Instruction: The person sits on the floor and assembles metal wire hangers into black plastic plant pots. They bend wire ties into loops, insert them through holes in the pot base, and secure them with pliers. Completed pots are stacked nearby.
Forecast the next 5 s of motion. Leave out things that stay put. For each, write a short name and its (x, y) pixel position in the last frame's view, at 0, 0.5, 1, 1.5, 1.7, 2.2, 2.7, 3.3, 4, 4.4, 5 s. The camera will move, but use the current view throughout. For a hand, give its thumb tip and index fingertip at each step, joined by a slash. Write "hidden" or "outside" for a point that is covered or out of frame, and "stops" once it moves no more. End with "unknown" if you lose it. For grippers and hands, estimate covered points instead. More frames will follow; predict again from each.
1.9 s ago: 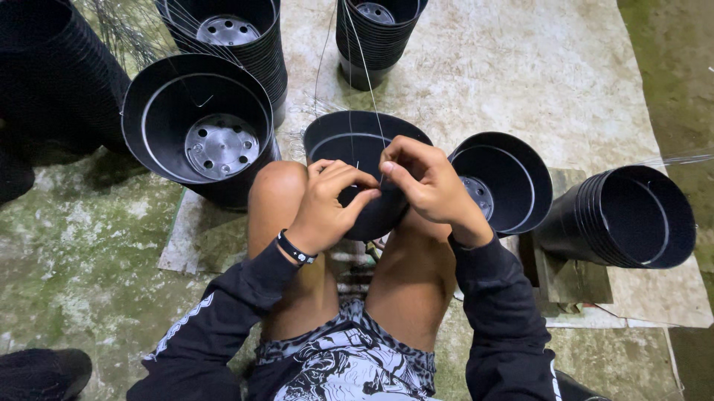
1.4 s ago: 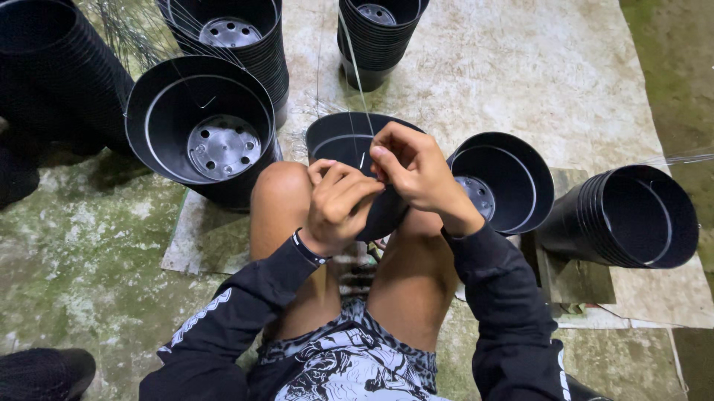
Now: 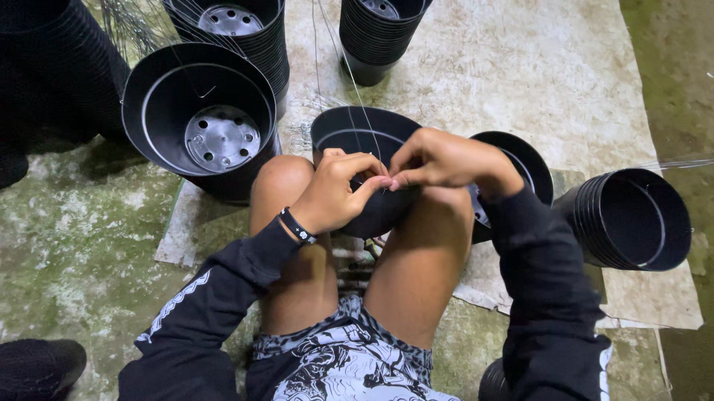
black plastic plant pot: (369, 167) (368, 167) (363, 163) (366, 160) (366, 160) (361, 170) (415, 189) (388, 183) (373, 184) stops
metal wire hanger: (350, 72) (354, 72) (338, 75) (346, 71) (349, 68) (371, 23) (540, 34) (410, 52) (448, 77) (451, 76) (460, 83)
left hand: (385, 181)/(382, 182) (383, 188)/(378, 187) (373, 188)/(372, 187) (374, 182)/(370, 182) (373, 182)/(369, 183) (330, 133)/(323, 113) (333, 185)/(322, 121) (357, 208)/(353, 191) (391, 207)/(388, 193) (382, 195)/(389, 187) (384, 199)/(385, 192)
right hand: (395, 190)/(393, 184) (383, 197)/(388, 196) (384, 196)/(388, 188) (373, 201)/(380, 193) (372, 200)/(377, 194) (398, 143)/(403, 141) (538, 100)/(506, 143) (501, 97)/(486, 105) (397, 180)/(401, 182) (397, 186)/(398, 185) (399, 189)/(403, 189)

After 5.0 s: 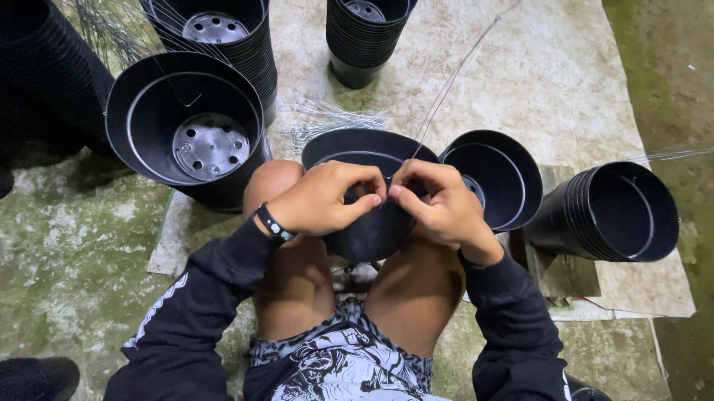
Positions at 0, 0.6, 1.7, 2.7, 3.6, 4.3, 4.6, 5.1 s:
metal wire hanger: (450, 84) (433, 75) (430, 71) (439, 80) (428, 76) (438, 66) (445, 42) (462, 42)
left hand: (378, 202)/(379, 195) (378, 205)/(371, 199) (376, 204)/(377, 202) (435, 86)/(436, 112) (418, 70)/(420, 98) (442, 62)/(429, 74) outside outside/(487, 4)
right hand: (393, 191)/(396, 192) (383, 180)/(386, 181) (378, 172)/(382, 182) (383, 215)/(390, 192) (387, 193)/(387, 194) (388, 221)/(395, 206) (378, 209)/(384, 203) (370, 222)/(373, 219)

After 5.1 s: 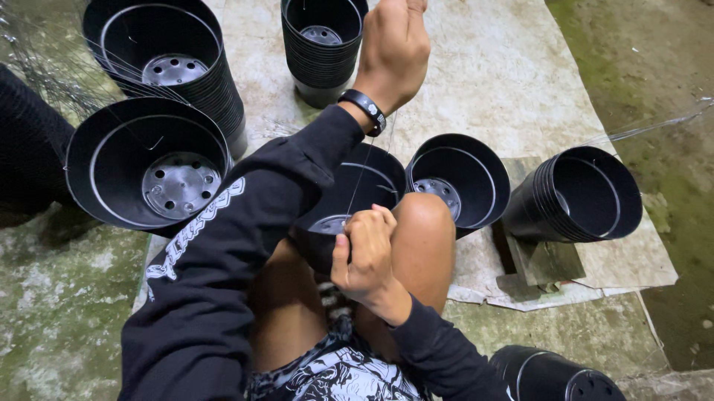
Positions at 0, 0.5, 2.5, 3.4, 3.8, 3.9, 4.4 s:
black plastic plant pot: (348, 203) (352, 232) (663, 159) (601, 186) stops
right hand: (342, 236)/(344, 233) (438, 224)/(435, 227) (577, 228)/(574, 192) (561, 195)/(570, 205) stops

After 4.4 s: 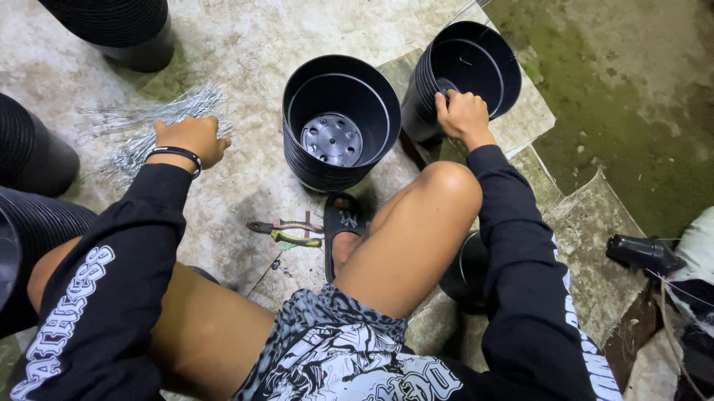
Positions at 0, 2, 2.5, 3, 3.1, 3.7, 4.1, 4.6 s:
metal wire hanger: hidden hidden hidden hidden hidden hidden (175, 157) (159, 131)
right hand: (436, 94)/(448, 100) (315, 138)/(317, 124) (320, 140)/(321, 126) (329, 158)/(328, 150) (327, 156)/(321, 143) (337, 146)/(335, 134) (333, 142)/(337, 131) (328, 143)/(327, 126)

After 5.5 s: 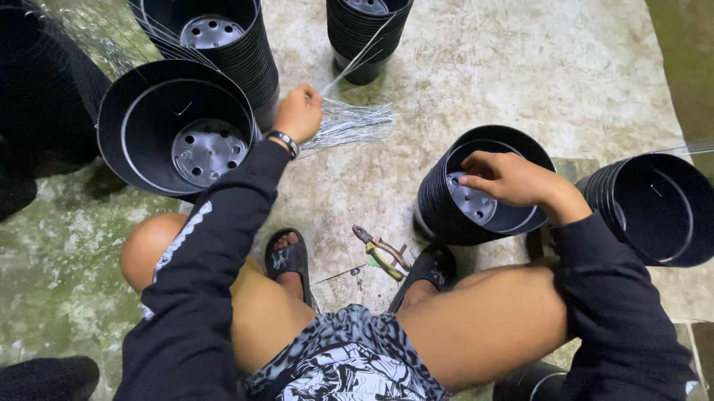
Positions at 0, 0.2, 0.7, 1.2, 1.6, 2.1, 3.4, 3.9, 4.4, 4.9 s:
metal wire hanger: (351, 65) (363, 111) (381, 120) (379, 124) (374, 130) (362, 140) (382, 170) (377, 162) (370, 174) (387, 194)
left hand: (322, 94)/(320, 97) (369, 126)/(372, 127) (418, 174)/(415, 172) (418, 174)/(416, 172) (408, 171)/(415, 169) (402, 173)/(406, 178) (383, 157)/(389, 160) (370, 144)/(377, 147) (349, 134)/(355, 137) (346, 134)/(351, 137)
right hand: (462, 181)/(464, 168) (451, 179)/(451, 164) (422, 190)/(431, 186) (436, 190)/(427, 186) (422, 198)/(417, 184) (419, 219)/(411, 194) (404, 234)/(405, 201) (408, 236)/(414, 206) (417, 254)/(414, 234) (433, 261)/(431, 246)

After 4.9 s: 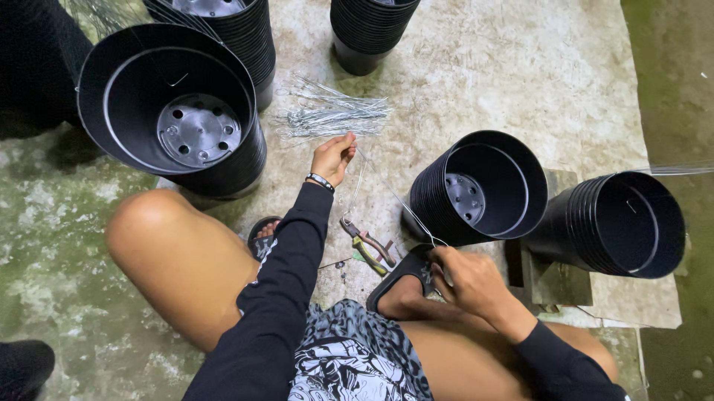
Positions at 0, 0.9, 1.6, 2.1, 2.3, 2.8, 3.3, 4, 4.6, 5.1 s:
metal wire hanger: (393, 195) (395, 205) (374, 184) (395, 211) (397, 213) (379, 207) (375, 207) (371, 210) (351, 211) (347, 212)
left hand: (353, 128)/(357, 132) (353, 130)/(354, 136) (375, 144)/(372, 150) (425, 204)/(421, 198) (425, 212)/(421, 206) (435, 201)/(435, 197) (432, 202)/(430, 200) (429, 212)/(426, 210) (427, 242)/(423, 239) (423, 238)/(418, 234)
right hand: (437, 267)/(437, 252) (441, 295)/(434, 269) (419, 272)/(419, 245) (430, 209)/(433, 200) (432, 211)/(435, 207) (452, 201)/(455, 198) (462, 200)/(464, 201) (456, 210)/(458, 210) (443, 240)/(437, 256) (435, 243)/(435, 256)

